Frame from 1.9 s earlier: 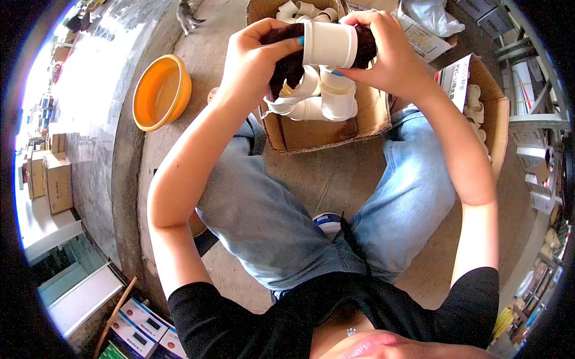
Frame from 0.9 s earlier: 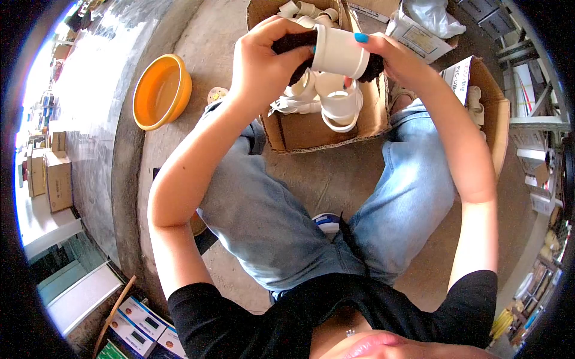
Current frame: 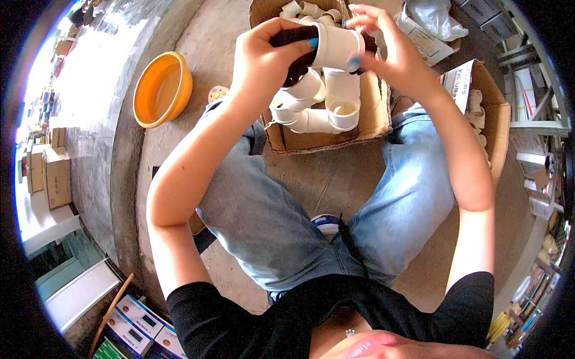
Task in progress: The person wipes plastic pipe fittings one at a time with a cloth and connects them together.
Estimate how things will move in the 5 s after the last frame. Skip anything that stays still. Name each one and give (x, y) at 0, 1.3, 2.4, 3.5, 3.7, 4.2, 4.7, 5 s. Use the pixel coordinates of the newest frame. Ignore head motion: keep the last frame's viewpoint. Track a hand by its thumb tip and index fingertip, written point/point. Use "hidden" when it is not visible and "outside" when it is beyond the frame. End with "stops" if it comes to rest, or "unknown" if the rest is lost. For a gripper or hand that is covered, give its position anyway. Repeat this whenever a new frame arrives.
dark brown cloth: (296, 49) (318, 39) (295, 111) (281, 87) (275, 77) (364, 58) (327, 90) (295, 104)
strung bunch of white pipe fittings: (327, 81) (345, 80) (367, 79) (357, 61) (361, 63) (342, 83) (347, 63) (334, 77)
left hand: (309, 47)/(309, 34) (303, 39)/(306, 24) (332, 57)/(317, 74) (276, 81)/(269, 74) (271, 38)/(268, 45) (340, 52)/(343, 46) (344, 49)/(332, 36) (295, 34)/(329, 42)
right hand: (349, 57)/(353, 9) (375, 42)/(346, 45) (416, 65)/(386, 36) (399, 14)/(380, 25) (390, 23)/(374, 16) (358, 44)/(356, 20) (341, 63)/(336, 26) (344, 95)/(342, 27)

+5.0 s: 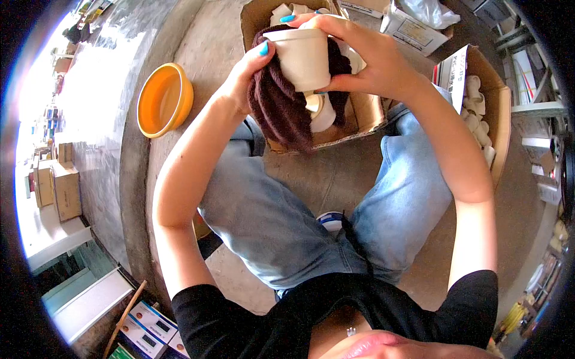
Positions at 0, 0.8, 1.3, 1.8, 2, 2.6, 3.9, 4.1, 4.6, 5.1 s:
dark brown cloth: (279, 103) (279, 83) (283, 85) (278, 81) (273, 85) (283, 84) (280, 90) (300, 93) (302, 93) (280, 75)
strung bunch of white pipe fittings: (310, 74) (309, 64) (315, 72) (313, 73) (309, 75) (312, 74) (312, 91) (324, 97) (331, 102) (312, 94)
left hand: (267, 39)/(307, 41) (270, 20)/(295, 25) (306, 41)/(313, 45) (262, 24)/(295, 24) (272, 26)/(295, 33) (288, 34)/(299, 31) (303, 49)/(311, 30) (325, 68)/(307, 33) (292, 26)/(318, 40) (289, 27)/(315, 33)
right hand: (321, 89)/(308, 25) (305, 59)/outside (332, 76)/(323, 22) (309, 68)/(299, 5) (319, 68)/(307, 12) (307, 81)/(296, 18) (326, 88)/(315, 35) (323, 93)/(308, 52) (324, 102)/(295, 41) (307, 103)/(305, 26)

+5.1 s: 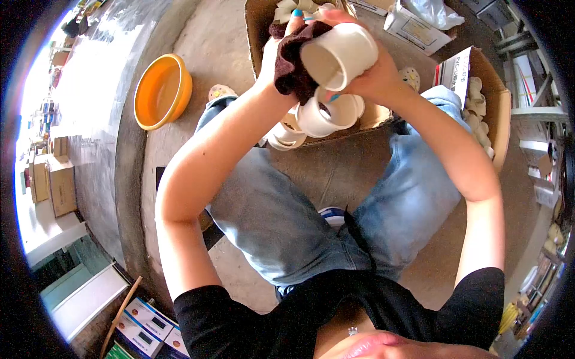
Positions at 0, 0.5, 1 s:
dark brown cloth: (293, 65) (244, 35) (315, 65)
strung bunch of white pipe fittings: (328, 85) (351, 78) (342, 69)
left hand: (307, 16)/(330, 24) (216, 23)/outside (327, 50)/(331, 35)
right hand: (323, 95)/(327, 16) (359, 80)/(359, 15) (328, 75)/(341, 21)

